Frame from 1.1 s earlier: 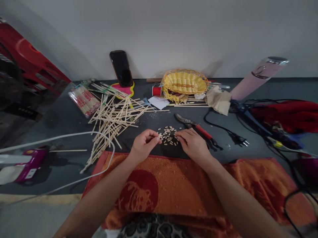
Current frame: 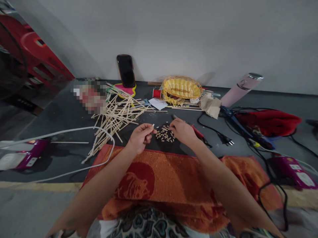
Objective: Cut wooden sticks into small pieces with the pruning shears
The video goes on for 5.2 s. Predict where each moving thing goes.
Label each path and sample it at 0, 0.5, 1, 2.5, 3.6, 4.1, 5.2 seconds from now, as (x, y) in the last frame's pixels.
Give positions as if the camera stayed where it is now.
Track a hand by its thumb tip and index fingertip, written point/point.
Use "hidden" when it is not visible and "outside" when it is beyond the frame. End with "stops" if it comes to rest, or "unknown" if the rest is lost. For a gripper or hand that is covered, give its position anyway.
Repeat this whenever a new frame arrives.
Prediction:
small cut wooden stick piece: (153, 126) (162, 135) (163, 138) stops
small cut wooden stick piece: (169, 127) (164, 136) stops
left hand: (155, 128)/(152, 129) (162, 135)/(161, 136) (164, 138)/(164, 142) (162, 140)/(161, 141) stops
right hand: (172, 127)/(171, 128) (168, 138)/(164, 138) (168, 140)/(166, 136) (165, 139)/(164, 141) stops

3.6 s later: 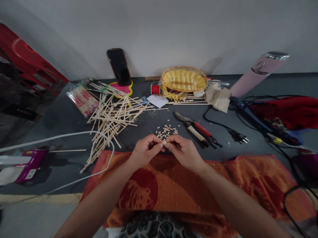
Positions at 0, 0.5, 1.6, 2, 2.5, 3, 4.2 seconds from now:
pruning shears with red and black handles: (194, 126) (194, 126) (194, 126) (194, 126) (195, 126) hidden (169, 133)
small cut wooden stick piece: (163, 143) (164, 143) (163, 142) (162, 140) (157, 135) (157, 135) (150, 134)
small cut wooden stick piece: (165, 142) (165, 142) (165, 142) (169, 137) hidden hidden hidden
left hand: (163, 144)/(163, 145) (164, 145)/(163, 145) (163, 145)/(162, 145) (162, 143)/(162, 144) (157, 136)/(157, 138) (157, 136)/(156, 139) (153, 134)/(153, 138)
right hand: (167, 144)/(165, 145) (167, 143)/(166, 146) (166, 143)/(165, 146) (172, 139)/(170, 140) (191, 129)/(192, 129) unknown

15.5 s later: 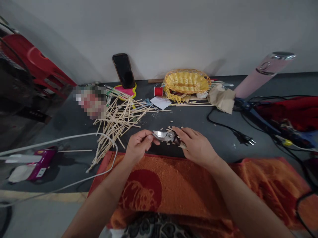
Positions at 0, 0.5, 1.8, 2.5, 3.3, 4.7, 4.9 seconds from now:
pruning shears with red and black handles: (175, 138) (175, 139) (183, 132) (193, 128) (208, 115) (174, 135) (173, 136)
small cut wooden stick piece: (153, 134) (152, 134) (148, 133) (162, 140) (158, 133) (154, 136) (154, 136)
left hand: (153, 135)/(155, 140) (153, 135)/(154, 140) (149, 135)/(151, 141) (161, 142)/(162, 143) (157, 135)/(159, 135) (157, 137)/(159, 138) (157, 137)/(158, 139)
right hand: (182, 142)/(173, 129) (184, 142)/(173, 130) (189, 137)/(181, 122) (190, 133)/(193, 122) (199, 123)/(201, 123) (179, 144)/(175, 137) (178, 144)/(174, 128)

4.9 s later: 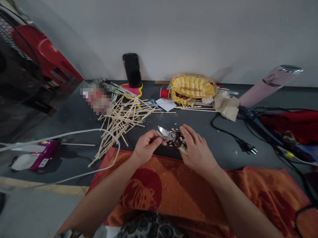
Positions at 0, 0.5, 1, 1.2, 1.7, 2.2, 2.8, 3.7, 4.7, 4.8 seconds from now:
pruning shears with red and black handles: (178, 138) (178, 140) (179, 141) (179, 141) (179, 143) (179, 143) (179, 142) (179, 142) (201, 130) (201, 129)
left hand: (163, 138)/(163, 139) (162, 139)/(163, 142) (162, 140)/(163, 143) (162, 140)/(162, 143) (163, 142)/(164, 146) (163, 142)/(164, 146) (163, 140)/(163, 143) (164, 141)/(165, 145) (162, 135)/(164, 135) (161, 134)/(163, 132)
right hand: (182, 147)/(180, 131) (184, 148)/(177, 131) (185, 148)/(177, 131) (185, 148)/(177, 131) (185, 150)/(176, 134) (185, 150)/(176, 133) (186, 148)/(177, 133) (188, 148)/(178, 133) (195, 135)/(200, 123) (195, 135)/(200, 124)

